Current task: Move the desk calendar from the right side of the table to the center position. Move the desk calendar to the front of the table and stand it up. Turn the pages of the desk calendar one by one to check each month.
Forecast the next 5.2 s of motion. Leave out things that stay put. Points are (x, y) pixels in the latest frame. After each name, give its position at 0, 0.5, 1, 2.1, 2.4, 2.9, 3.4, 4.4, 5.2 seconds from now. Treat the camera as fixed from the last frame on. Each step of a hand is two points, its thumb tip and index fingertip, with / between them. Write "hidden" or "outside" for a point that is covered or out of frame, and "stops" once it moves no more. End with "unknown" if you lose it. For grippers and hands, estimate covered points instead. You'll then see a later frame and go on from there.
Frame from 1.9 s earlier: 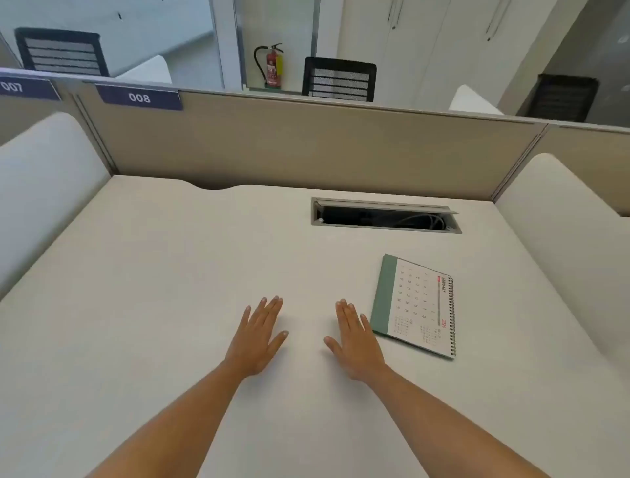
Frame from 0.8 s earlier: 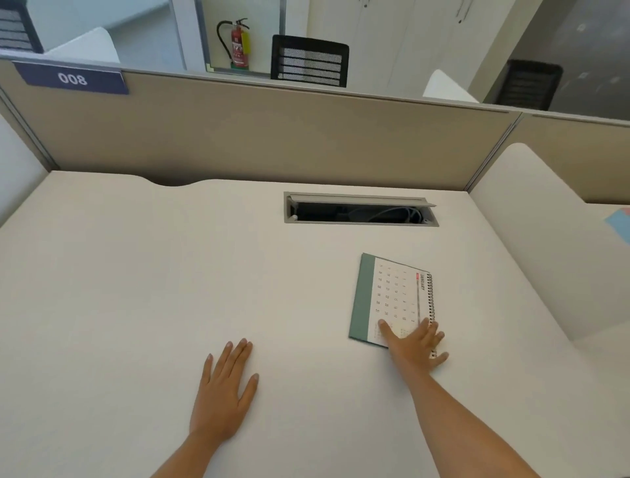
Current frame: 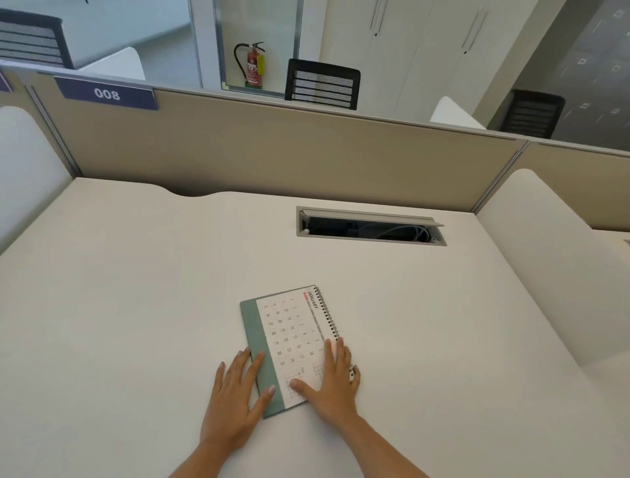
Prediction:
spiral-bound desk calendar with green base: (293, 346) (295, 352) (269, 345) (249, 351) (245, 347) (244, 301) (245, 240) (247, 222) (243, 219)
left hand: (270, 386)/(260, 351) (284, 412)/(258, 350) (263, 361)/(268, 360) (204, 364)/(202, 355) (202, 350)/(195, 356) (205, 318)/(197, 315) (205, 254)/(197, 239) (225, 237)/(203, 223) (199, 231)/(207, 240)
right hand: (292, 377)/(334, 338) (327, 352)/(324, 355) (292, 309)/(284, 306) (304, 364)/(314, 349) (296, 353)/(306, 351) (284, 328)/(293, 319) (277, 259)/(279, 247) (277, 247)/(299, 235) (298, 227)/(277, 243)

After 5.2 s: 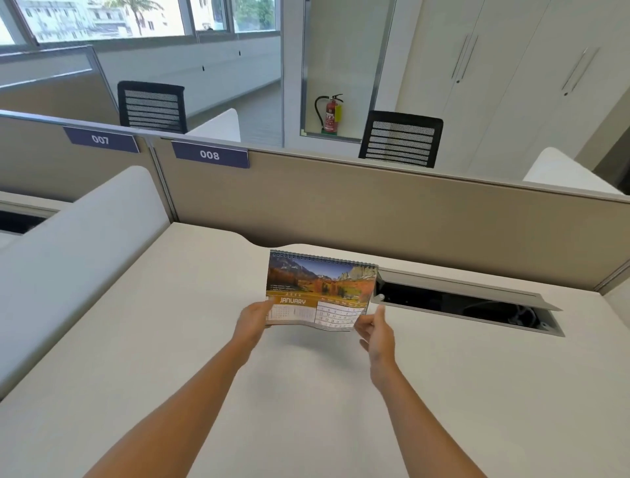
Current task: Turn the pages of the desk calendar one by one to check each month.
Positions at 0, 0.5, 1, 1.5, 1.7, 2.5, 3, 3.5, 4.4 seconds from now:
left hand: (273, 298)/(279, 306) (266, 222)/(288, 226) (292, 275)/(266, 246) (286, 303)/(272, 287) (285, 307)/(271, 290) (279, 302)/(264, 282) (277, 308)/(261, 293) (252, 310)/(247, 303) (280, 302)/(268, 288)
right hand: (379, 306)/(354, 321) (366, 242)/(356, 240) (362, 294)/(382, 268) (344, 328)/(367, 307) (343, 326)/(366, 307) (347, 324)/(362, 308) (357, 325)/(369, 310) (365, 315)/(365, 320) (366, 303)/(381, 286)

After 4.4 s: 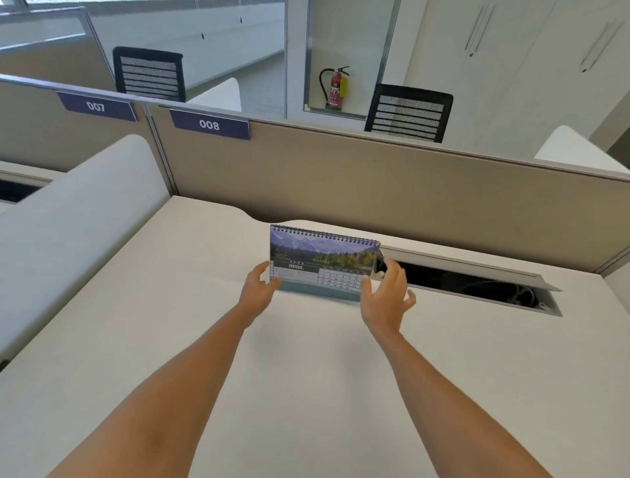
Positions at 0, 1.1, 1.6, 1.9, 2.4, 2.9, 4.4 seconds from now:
left hand: (281, 275)/(269, 262) (260, 272)/(267, 271) (247, 266)/(273, 275) (261, 271)/(269, 272) (280, 270)/(268, 256) (282, 273)/(273, 261) (294, 211)/(302, 219)
right hand: (366, 278)/(382, 261) (365, 301)/(369, 301) (393, 213)/(364, 217) (355, 234)/(363, 221) (353, 295)/(376, 280) (349, 301)/(365, 286) (359, 220)/(359, 218)

